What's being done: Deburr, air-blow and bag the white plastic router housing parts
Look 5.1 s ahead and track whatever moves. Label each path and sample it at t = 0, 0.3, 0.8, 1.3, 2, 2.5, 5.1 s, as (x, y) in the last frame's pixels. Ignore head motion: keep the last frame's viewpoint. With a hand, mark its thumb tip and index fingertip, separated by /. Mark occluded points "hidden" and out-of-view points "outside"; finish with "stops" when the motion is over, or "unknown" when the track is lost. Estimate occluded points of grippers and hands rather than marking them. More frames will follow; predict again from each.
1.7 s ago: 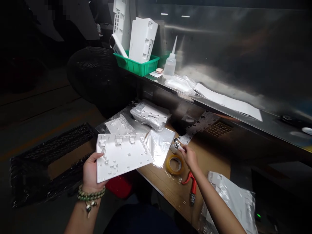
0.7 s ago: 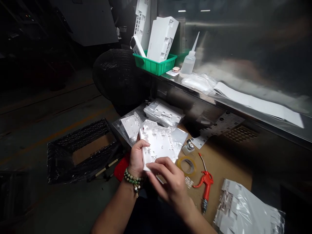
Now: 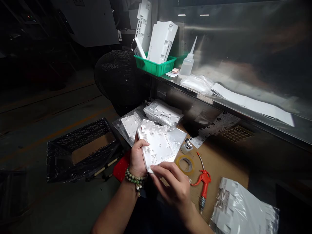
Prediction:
white plastic router housing: (160, 144) (153, 144) (156, 145) (149, 150) (149, 164) (152, 162) (113, 186)
red air blow gun: (204, 181) (204, 181) (204, 181) (204, 181) (204, 181) (204, 181) (157, 212)
small white wipe: (150, 170) (154, 171) (191, 163) (187, 166) (196, 137) (192, 138) (183, 163)
left hand: (150, 143)/(148, 127) (148, 143)/(143, 127) (134, 145)/(138, 127) (125, 148)/(127, 128) (122, 162)/(119, 136) (125, 159)/(141, 137) (104, 203)/(105, 191)
right hand: (156, 175)/(152, 169) (159, 177)/(155, 170) (193, 167)/(191, 163) (193, 169)/(190, 164) (204, 142)/(200, 138) (197, 142)/(194, 138) (154, 225)/(160, 225)

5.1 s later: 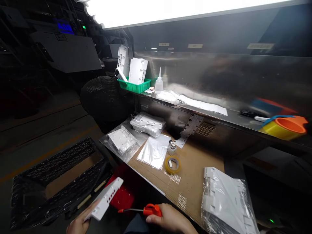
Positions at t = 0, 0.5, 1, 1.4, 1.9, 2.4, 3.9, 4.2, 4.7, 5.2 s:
white plastic router housing: (105, 200) (118, 188) (130, 178) (162, 175) (193, 189) (188, 181) (140, 153) (139, 157) (145, 149) (158, 156)
red air blow gun: (151, 211) (152, 212) (194, 170) (191, 168) stops
clear plastic bag: (154, 150) (154, 150) (154, 150) (154, 150) (154, 150) (155, 151) (154, 145) (156, 146) (159, 148) (163, 151)
right hand: (148, 218)/(155, 220) (148, 223)/(154, 225) (193, 165)/(193, 173) (181, 175)/(175, 175) (213, 199)/(206, 196) (204, 188)/(200, 187) (158, 148)/(152, 151) (158, 151)/(151, 154) (161, 145)/(156, 147) (172, 151)/(167, 153)

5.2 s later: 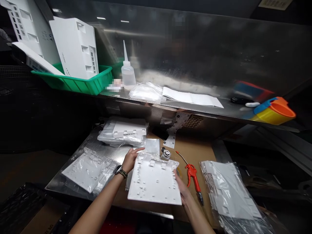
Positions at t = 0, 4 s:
white plastic router housing: (155, 181) (237, 195)
clear plastic bag: (156, 164) (240, 201)
left hand: (144, 157)/(145, 152) outside/(152, 219)
right hand: (172, 169)/(164, 168) (262, 225)/(262, 213)

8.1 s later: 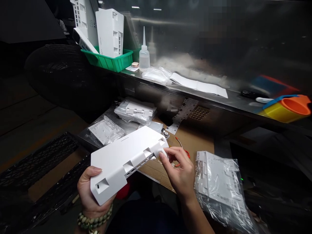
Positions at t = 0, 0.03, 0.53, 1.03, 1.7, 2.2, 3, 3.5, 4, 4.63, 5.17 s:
white plastic router housing: (128, 161) (128, 160) (127, 158) (128, 156) (128, 156) (127, 157) (127, 165) (140, 160) (152, 162) (144, 159) (154, 161)
small white wipe: (162, 154) (160, 154) (137, 164) (125, 175) (116, 185) (111, 196) (182, 149) (177, 148) (184, 149) (194, 150) (193, 150)
left hand: (101, 171)/(105, 147) (102, 171)/(104, 147) (108, 168)/(107, 147) (111, 166)/(110, 148) (114, 166)/(119, 149) (113, 167)/(118, 150) (88, 184)/(93, 155) (110, 167)/(115, 147) (123, 151)/(130, 141) (130, 164)/(130, 159) (122, 171)/(135, 164)
right hand: (162, 156)/(161, 153) (161, 156)/(159, 154) (142, 167)/(139, 165) (131, 177)/(128, 175) (122, 188)/(119, 188) (119, 203)/(113, 200) (183, 147)/(180, 146) (177, 148)/(172, 148) (178, 153)/(176, 148) (196, 152)/(194, 149) (194, 150)/(190, 154)

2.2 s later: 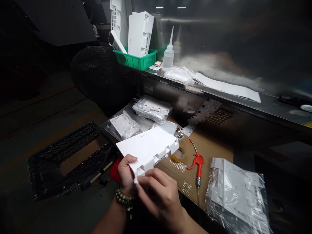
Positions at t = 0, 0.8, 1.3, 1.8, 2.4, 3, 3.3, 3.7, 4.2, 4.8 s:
white plastic router housing: (147, 150) (147, 156) (159, 154) (169, 158) (163, 153) (174, 156) (177, 155) (166, 151) (158, 148) (161, 147)
small white wipe: (136, 180) (202, 151) (196, 148) (204, 151) (215, 154) (215, 153) (226, 161) (220, 147) (139, 179) (146, 171)
left hand: (136, 156)/(139, 142) (117, 166)/(118, 142) (134, 155)/(136, 139) (147, 142)/(151, 135) (151, 155)/(151, 151) (147, 160)/(156, 156) (131, 137)/(150, 134) (150, 147)/(158, 135) (151, 150)/(145, 128) (156, 152)/(145, 126)
right hand: (142, 187)/(138, 183) (204, 148)/(199, 147) (196, 148)/(189, 148) (195, 154)/(192, 150) (218, 156)/(215, 152) (216, 153)/(210, 156) (233, 161)/(219, 155) (215, 149)/(217, 145) (147, 180)/(140, 177) (157, 174)/(149, 171)

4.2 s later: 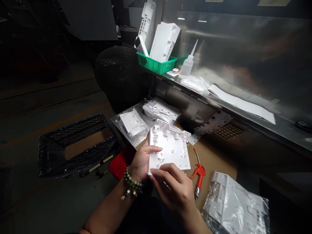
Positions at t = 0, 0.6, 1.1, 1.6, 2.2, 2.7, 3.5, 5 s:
white plastic router housing: (168, 148) (172, 147) (174, 148) (177, 148) (162, 146) (161, 148) (158, 150) (160, 155)
small white wipe: (150, 173) (157, 167) (158, 170) (191, 166) (208, 169) (212, 168) (220, 166) (174, 148)
left hand: (163, 148)/(158, 127) (167, 152)/(159, 126) (170, 154)/(164, 129) (165, 150)/(161, 128) (146, 143)/(149, 125) (139, 149)/(148, 127) (135, 153)/(141, 126) (160, 166)/(160, 143)
right hand: (157, 176)/(151, 171) (167, 172)/(160, 167) (168, 171)/(159, 170) (192, 168)/(190, 164) (211, 173)/(210, 169) (214, 172)/(212, 168) (221, 171)/(221, 167) (179, 151)/(176, 148)

